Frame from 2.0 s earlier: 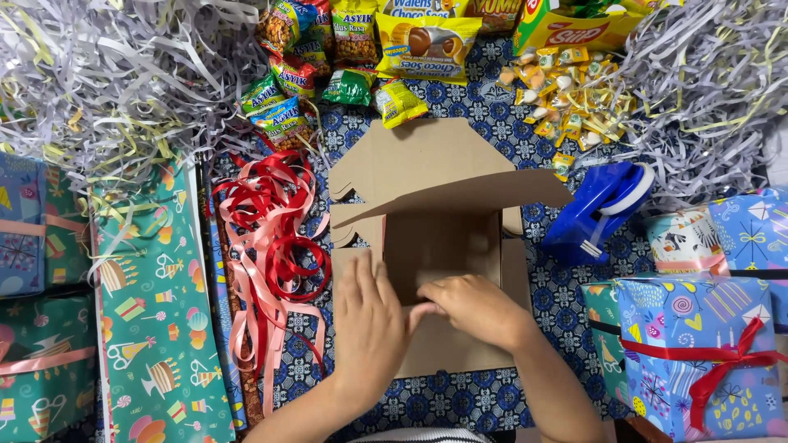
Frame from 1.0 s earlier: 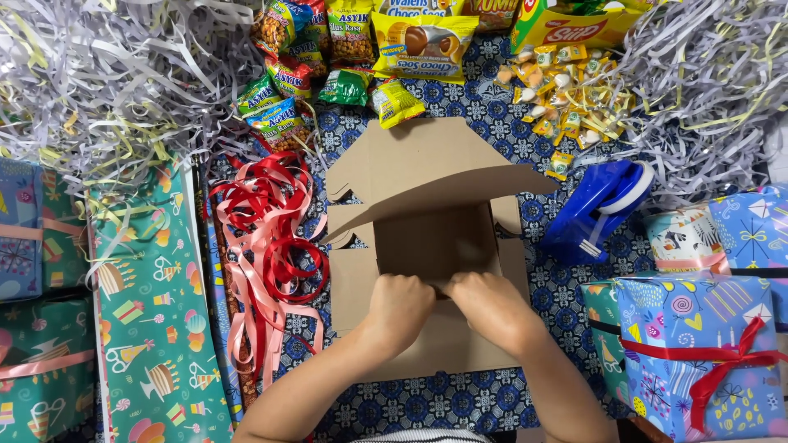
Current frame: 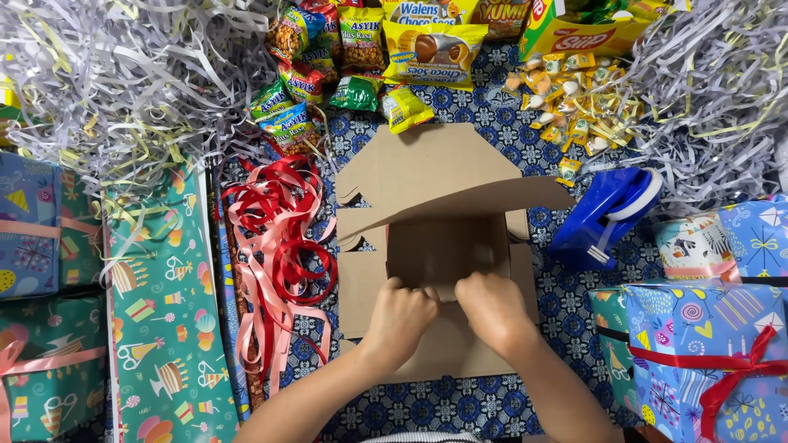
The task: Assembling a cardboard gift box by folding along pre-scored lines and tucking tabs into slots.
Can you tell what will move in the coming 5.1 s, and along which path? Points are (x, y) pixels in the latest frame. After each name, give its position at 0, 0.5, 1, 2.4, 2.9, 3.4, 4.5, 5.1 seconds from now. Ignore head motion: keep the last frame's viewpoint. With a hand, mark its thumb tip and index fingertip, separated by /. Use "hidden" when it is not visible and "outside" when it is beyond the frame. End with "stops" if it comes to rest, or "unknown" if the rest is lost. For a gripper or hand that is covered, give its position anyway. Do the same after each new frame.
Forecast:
brown cardboard gift box with hinged lid: (447, 242) (445, 240) (450, 237) (448, 242) (449, 243) (450, 261) (460, 251) (461, 254)
left hand: (397, 307)/(416, 319) (398, 298)/(413, 310) (443, 337)/(445, 284) (412, 272)/(392, 250) (396, 235)/(391, 205) (410, 236)/(413, 213) (412, 229)/(425, 221) (410, 229)/(418, 214)
right hand: (489, 305)/(478, 314) (495, 303)/(483, 314) (525, 274)/(517, 265) (448, 312)/(464, 307) (499, 250)/(511, 217) (505, 254)/(527, 255) (431, 241)/(429, 219) (449, 243)/(432, 205)

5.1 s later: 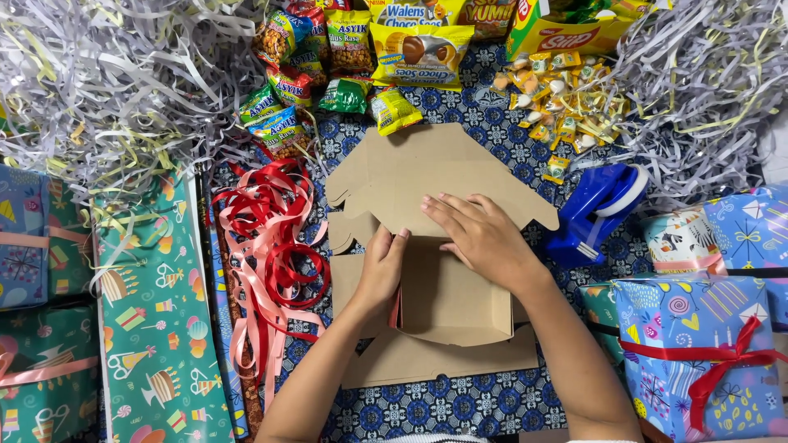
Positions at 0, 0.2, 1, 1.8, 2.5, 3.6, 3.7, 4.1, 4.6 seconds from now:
brown cardboard gift box with hinged lid: (453, 255) (453, 254) (455, 257) (441, 260) (441, 260) (434, 256) stops
left hand: (402, 232)/(411, 216) (407, 236)/(370, 234) (436, 231)/(441, 225) (422, 241)/(427, 233) (425, 240)/(430, 238) (392, 239)/(397, 239) (392, 238)/(397, 238) (386, 239)/(394, 239) (399, 240)/(406, 242)
right hand: (441, 244)/(424, 207) (442, 245)/(430, 216) (465, 239)/(465, 235) (464, 241)/(468, 240) (453, 239)/(459, 239) (478, 242)/(474, 235) (478, 241)/(473, 235) (477, 241)/(468, 236) (445, 236)/(443, 240)

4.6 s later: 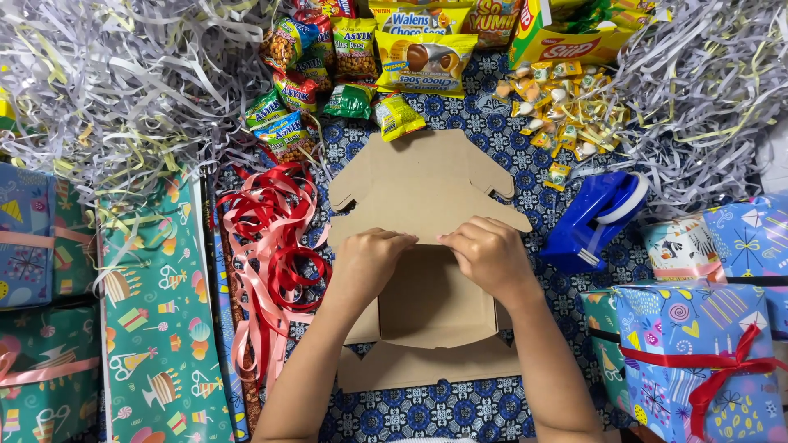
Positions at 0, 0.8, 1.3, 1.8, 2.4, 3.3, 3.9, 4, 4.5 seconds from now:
left hand: (402, 244)/(409, 246) (388, 235)/(382, 206) (401, 241)/(390, 209) (457, 263)/(464, 228) (457, 265)/(465, 229) (365, 224)/(349, 205) (382, 242)/(385, 217) (390, 247)/(404, 233) (393, 236)/(402, 231)
right hand: (448, 241)/(446, 244) (484, 222)/(489, 194) (493, 220)/(532, 197) (480, 227)/(492, 195) (482, 228)/(471, 191) (484, 218)/(520, 184) (480, 223)/(504, 210) (491, 219)/(544, 222) (456, 240)/(442, 220)

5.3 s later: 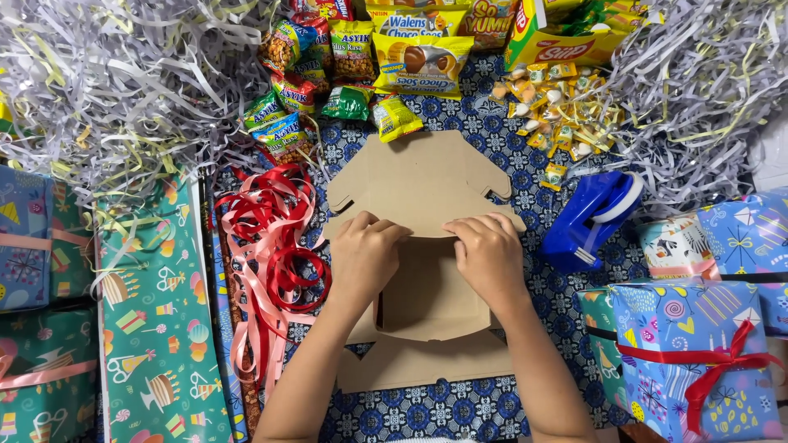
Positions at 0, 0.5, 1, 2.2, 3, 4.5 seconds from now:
brown cardboard gift box with hinged lid: (430, 255) (429, 257) (429, 253) (433, 246) stops
left hand: (395, 235)/(404, 238) (367, 257)/(350, 258) (372, 291)/(370, 241) (385, 272)/(368, 230) (386, 328)/(372, 226) (379, 277)/(369, 225)
right hand: (458, 243)/(447, 229) (501, 247)/(533, 247) (479, 270)/(484, 233) (490, 252)/(494, 229) (494, 320)/(499, 222) (485, 273)/(496, 227)

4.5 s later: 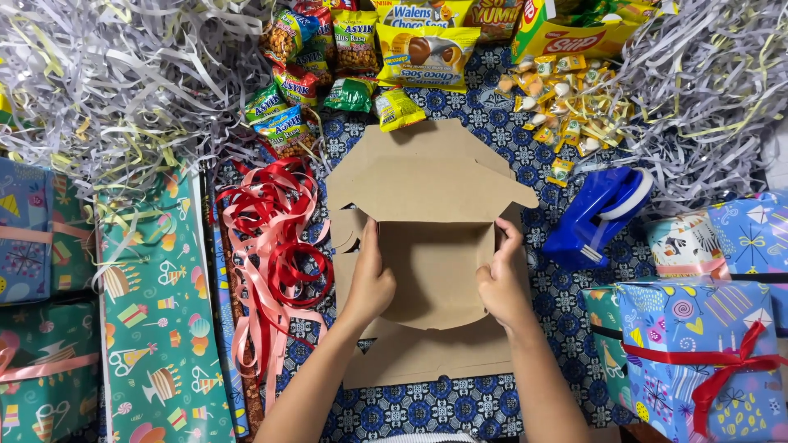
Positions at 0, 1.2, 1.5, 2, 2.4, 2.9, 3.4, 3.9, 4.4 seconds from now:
brown cardboard gift box with hinged lid: (435, 239) (435, 242) (434, 240) (438, 241) (447, 248) (429, 290) stops
left hand: (381, 275)/(371, 221) (390, 251)/(387, 236) (377, 239)/(376, 217) (385, 249)/(380, 224) (393, 309)/(385, 282) (416, 212)/(424, 189) (410, 205)/(428, 211) (408, 212)/(431, 215) (408, 218)/(444, 203)
right hand: (488, 272)/(500, 225) (481, 243)/(494, 220) (490, 234)/(499, 210) (496, 220)/(498, 208) (490, 210)/(481, 189) (455, 233)/(452, 229) (455, 233)/(434, 215) (452, 223)/(444, 215) (439, 234)/(436, 231)

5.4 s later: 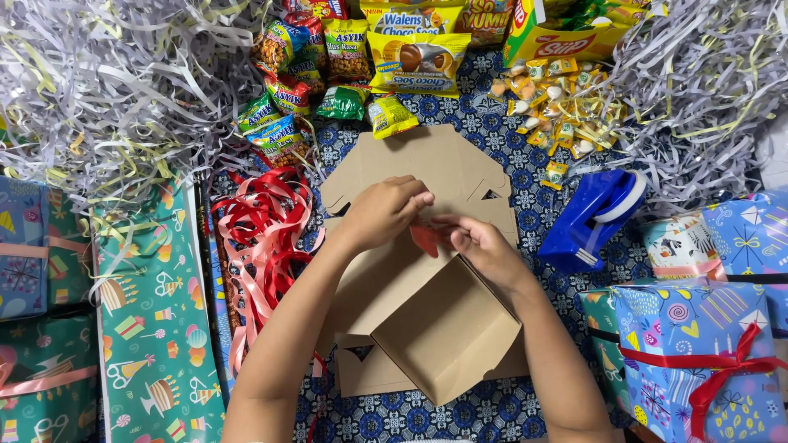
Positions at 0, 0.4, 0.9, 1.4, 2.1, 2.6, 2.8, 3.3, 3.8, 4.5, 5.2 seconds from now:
brown cardboard gift box with hinged lid: (422, 299) (424, 299) (422, 297) (418, 298) (419, 305) (418, 309) (420, 311) (424, 312) (424, 308) (432, 286) (434, 265)
left hand: (433, 193)/(423, 205) (422, 220)/(420, 203) (403, 204)/(413, 207) (399, 205)/(420, 213) (423, 228)/(423, 230) (430, 227)/(425, 224) (431, 223)/(426, 218) (432, 230)/(429, 202) (431, 203)/(427, 201) (311, 189)/(325, 179) (344, 213)/(378, 208)
right hand: (446, 229)/(431, 218) (448, 240)/(449, 228) (448, 245)/(438, 231) (433, 238)/(425, 238) (425, 246)/(426, 250) (439, 246)/(439, 255) (444, 240)/(445, 250) (443, 236)/(441, 249) (422, 285)/(439, 207) (480, 214)/(481, 212) (498, 213)/(504, 203)

